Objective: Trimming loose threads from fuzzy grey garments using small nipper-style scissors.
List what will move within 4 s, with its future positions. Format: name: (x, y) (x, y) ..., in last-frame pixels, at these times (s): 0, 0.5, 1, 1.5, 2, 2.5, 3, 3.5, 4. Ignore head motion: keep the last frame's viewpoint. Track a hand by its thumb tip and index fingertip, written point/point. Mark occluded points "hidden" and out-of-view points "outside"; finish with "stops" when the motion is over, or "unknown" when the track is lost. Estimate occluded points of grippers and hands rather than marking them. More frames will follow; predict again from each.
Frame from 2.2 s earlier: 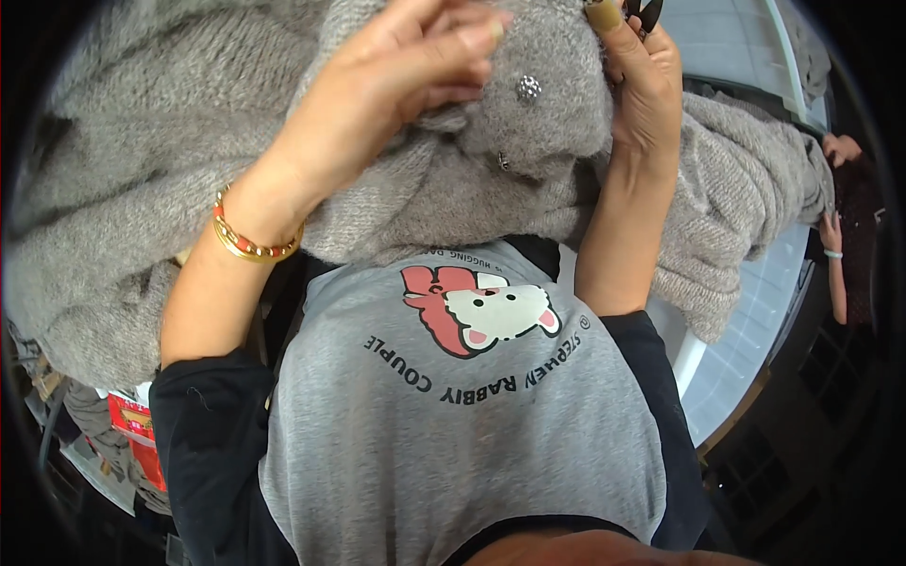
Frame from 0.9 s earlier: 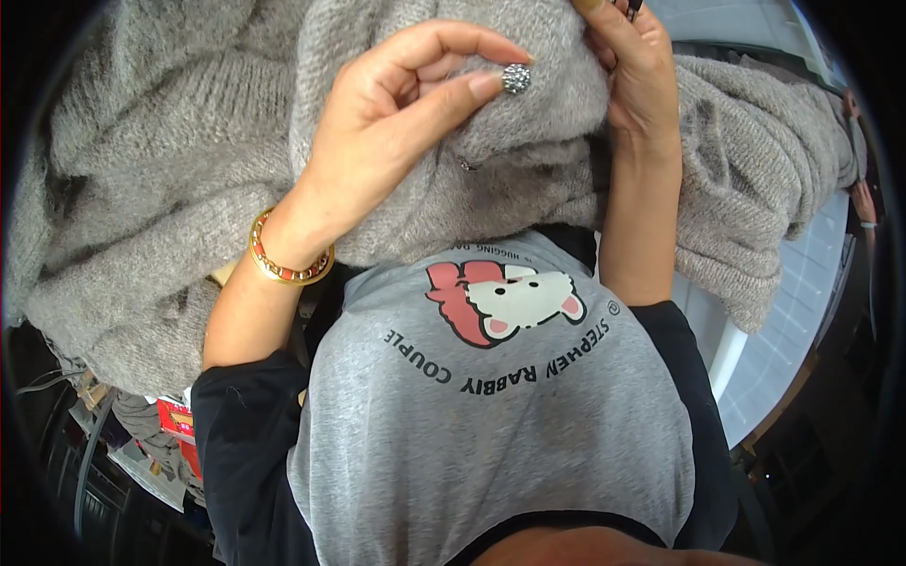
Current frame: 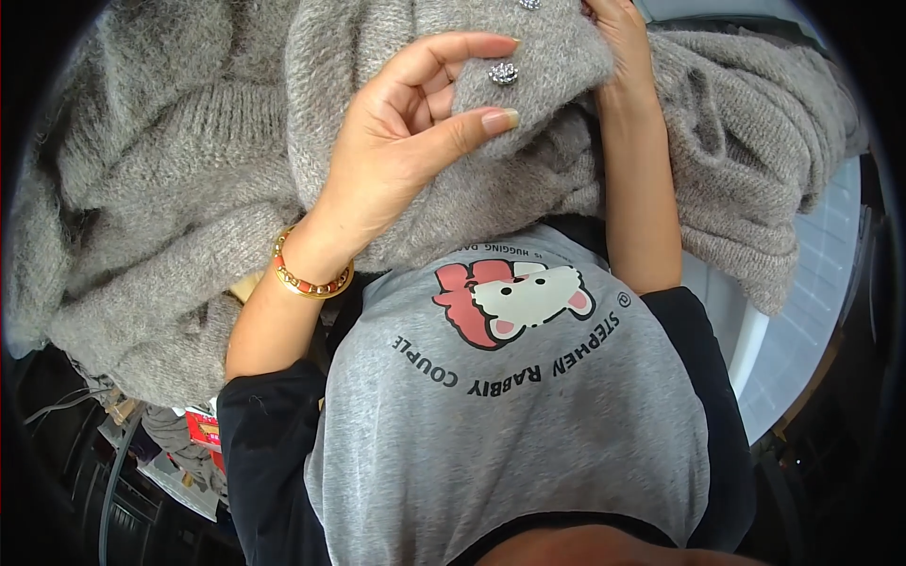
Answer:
small black thread snips: outside (641, 5) outside (544, 92) (524, 86) (553, 86) (561, 29) hidden hidden
fuzzy grey buttoned cardigan: (467, 149) (469, 157) (459, 156) (446, 153) (437, 167) (435, 179) (450, 172) (513, 159) (512, 169)
left hand: (502, 125)/(504, 46) (477, 105)/(481, 64) (434, 62)/(431, 32) (416, 58)/(423, 41) (430, 68)/(433, 45) (461, 60)/(461, 50) (403, 0)/(437, 3) (527, 85)/(532, 74) (479, 92)/(490, 31)
right hand: outside outside outside (544, 105)/(509, 50) (530, 96)/(492, 54) (533, 98)/(502, 57) (514, 54)/(516, 48) outside outside

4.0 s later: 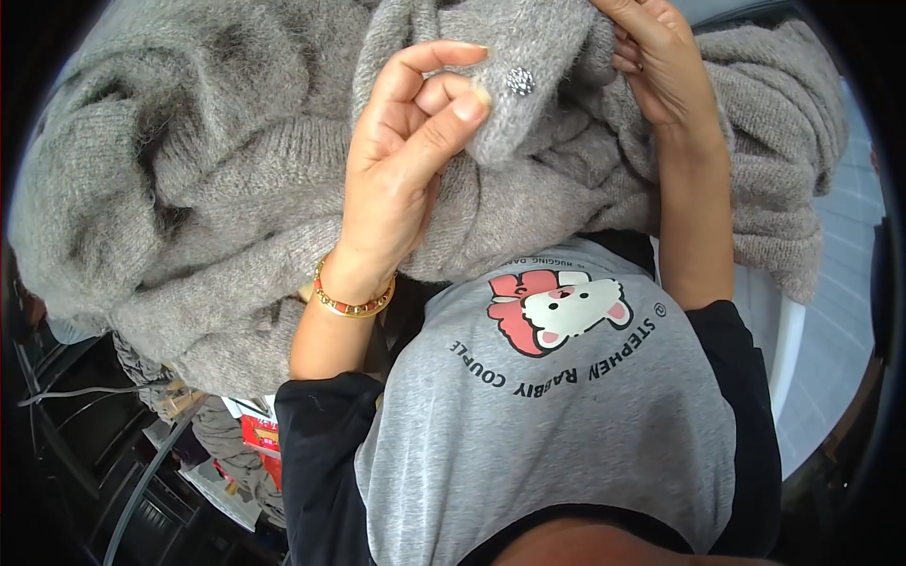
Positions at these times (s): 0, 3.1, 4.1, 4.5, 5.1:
small black thread snips: hidden hidden (790, 101) (815, 150) (527, 10)
fuzzy grey buttoned cardigan: (503, 156) (372, 135) (372, 135) (372, 135) hidden
fuzzy grey buttoned cardigan: (772, 141) (772, 141) (795, 197) (802, 203) (514, 121)
left hand: (473, 100)/(477, 51) (462, 30)/outside (751, 159)/(811, 107) (666, 42)/outside (163, 181)/(196, 129)
right hand: outside (719, 68)/(709, 42) (773, 79)/(750, 22) (793, 116)/(786, 50) (478, 20)/outside

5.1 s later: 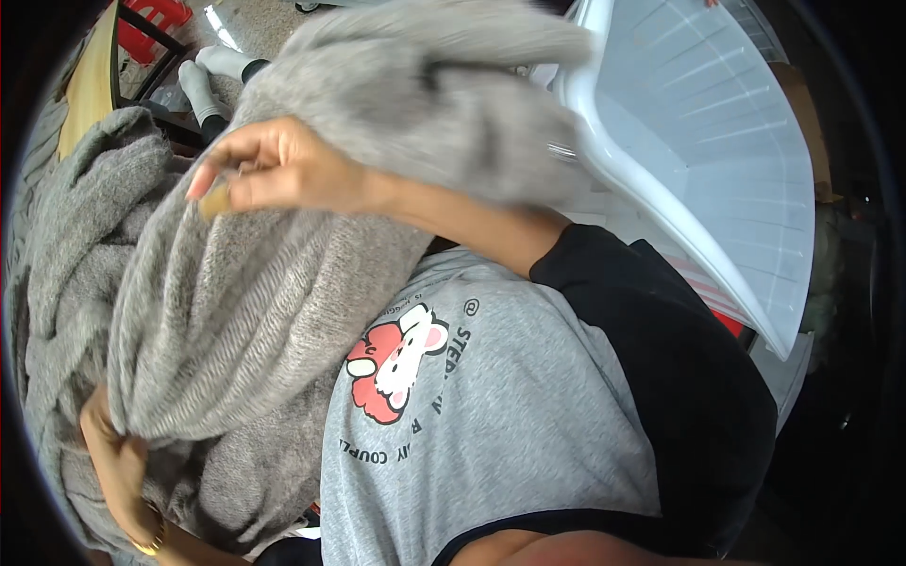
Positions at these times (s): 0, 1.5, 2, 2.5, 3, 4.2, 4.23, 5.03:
small black thread snips: (243, 170) (388, 47) (347, 55) (325, 88) (306, 132) (261, 126) (260, 126) (234, 149)
fuzzy grey buttoned cardigan: (333, 226) (330, 222) (318, 206) (275, 231) (267, 230) (291, 243) (290, 243) (284, 238)
left hand: (127, 428)/(125, 379) (378, 128)/(378, 121) (320, 78)/(329, 72) (164, 200)/(172, 181) (169, 178)/(173, 152) (223, 168)/(221, 157) (222, 167)/(219, 156) (199, 155)/(202, 161)
right hand: (216, 213)/(195, 205) (358, 54)/(353, 39) (322, 58)/(314, 12) (305, 92)/(289, 93) (286, 149)/(264, 128) (263, 141)/(253, 117) (264, 143)/(253, 119) (241, 147)/(223, 142)

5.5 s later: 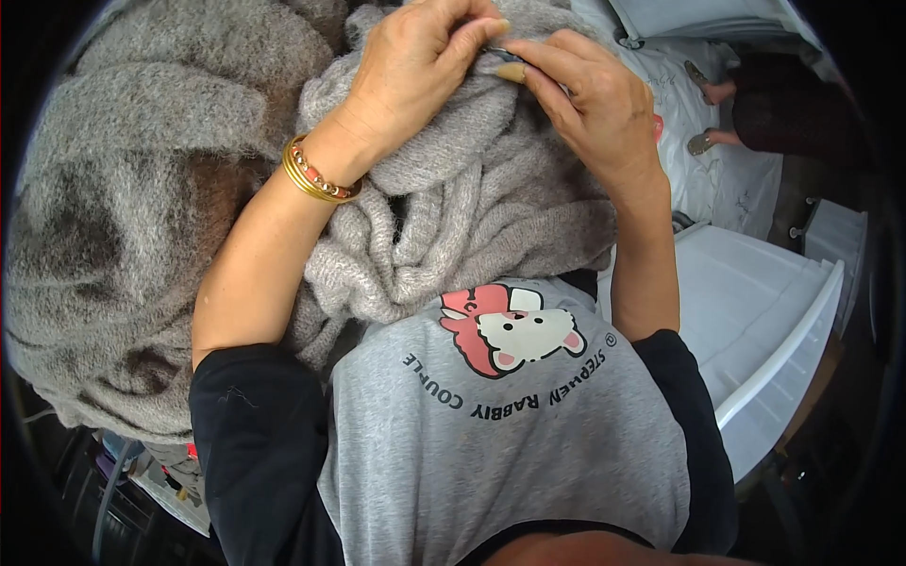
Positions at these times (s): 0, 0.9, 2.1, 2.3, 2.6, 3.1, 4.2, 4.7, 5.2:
small black thread snips: (521, 62) (587, 115) (595, 122) (593, 121) (591, 119) (597, 124) (581, 94) (640, 111) (626, 128)
fuzzy grey buttoned cardigan: (460, 184) (475, 167) (479, 168) (478, 170) (477, 175) (486, 181) (491, 170) (514, 178) (510, 180)
left hand: (508, 25)/(494, 25) (494, 43)/(515, 31) (511, 69)/(500, 61) (517, 58)/(515, 52) (541, 90)/(553, 80) (553, 90)/(545, 77) (554, 71)/(548, 72) (577, 96)/(579, 68) (605, 114)/(614, 100)
right hand: (534, 70)/(521, 43) (570, 117)/(572, 87) (576, 120)/(573, 96) (572, 122)/(569, 96) (570, 121)/(570, 95) (581, 123)/(593, 94) (582, 105)/(583, 75) (626, 116)/(630, 97) (614, 131)/(616, 103)

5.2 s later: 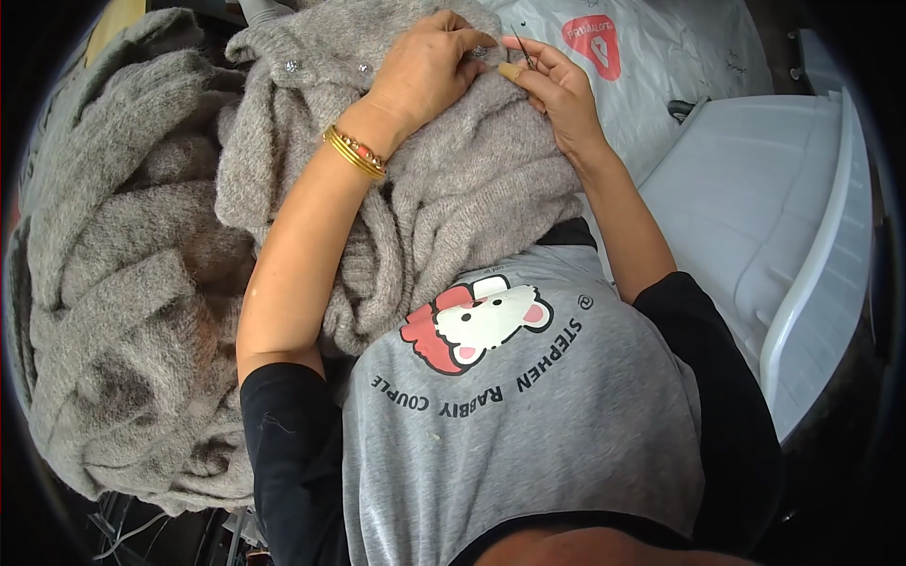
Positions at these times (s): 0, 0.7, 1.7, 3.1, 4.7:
small black thread snips: (528, 57) (513, 38) (483, 28) (606, 121) (563, 118)
fuzzy grey buttoned cardigan: (425, 177) (424, 173) (429, 180) (400, 182) (395, 153)
left hand: (488, 57)/(493, 38) (456, 43)/(460, 35) (439, 23)/(442, 21) (295, 110)/(315, 64) (275, 114)/(276, 80)
right hand: (514, 67)/(504, 37) (503, 54)/(491, 24) (476, 39)/(477, 20) (585, 110)/(563, 80) (553, 129)/(542, 113)

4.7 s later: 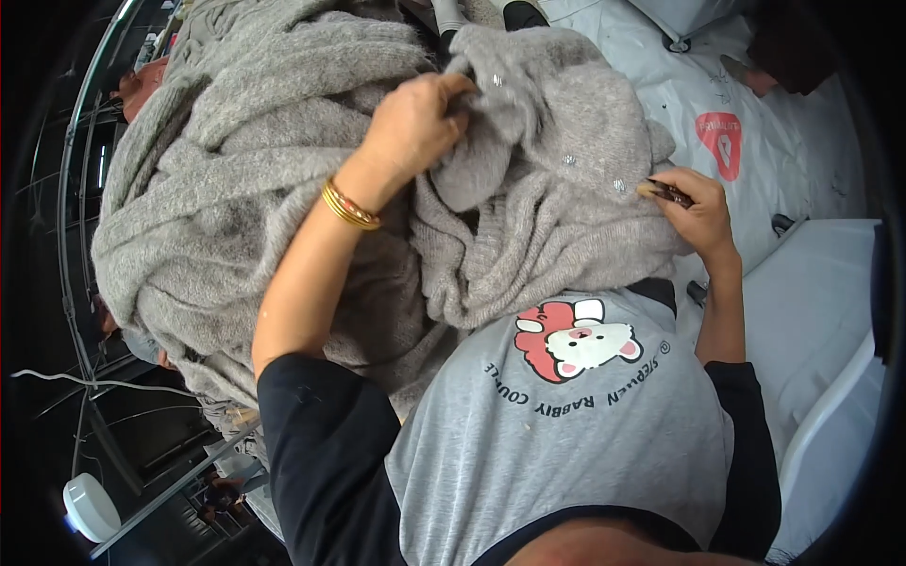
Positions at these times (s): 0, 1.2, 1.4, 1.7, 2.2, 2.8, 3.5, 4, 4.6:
small black thread snips: (671, 194) (690, 172) (675, 172) (655, 206) (608, 140) (648, 135) (671, 209) (580, 244) (624, 232)
fuzzy grey buttoned cardigan: (538, 184) (539, 219) (539, 219) (539, 219) (537, 212) (526, 221) (530, 257) (511, 261) (526, 259)
left hand: (462, 117)/(468, 92) (61, 172)/(62, 160) (296, 84)/(277, 41) (487, 208)/(478, 165) (493, 132)/(473, 121) (428, 160)/(421, 139) (473, 243)/(487, 222) (483, 251)/(480, 223) (503, 233)/(498, 222)
right hand: (661, 202)/(655, 185) (673, 166)/(660, 165) (661, 172)/(646, 165) (638, 214)/(625, 177) (583, 150)/(576, 119) (624, 120)/(626, 107) (659, 201)/(648, 177) (564, 240)/(545, 224) (607, 227)/(593, 212)

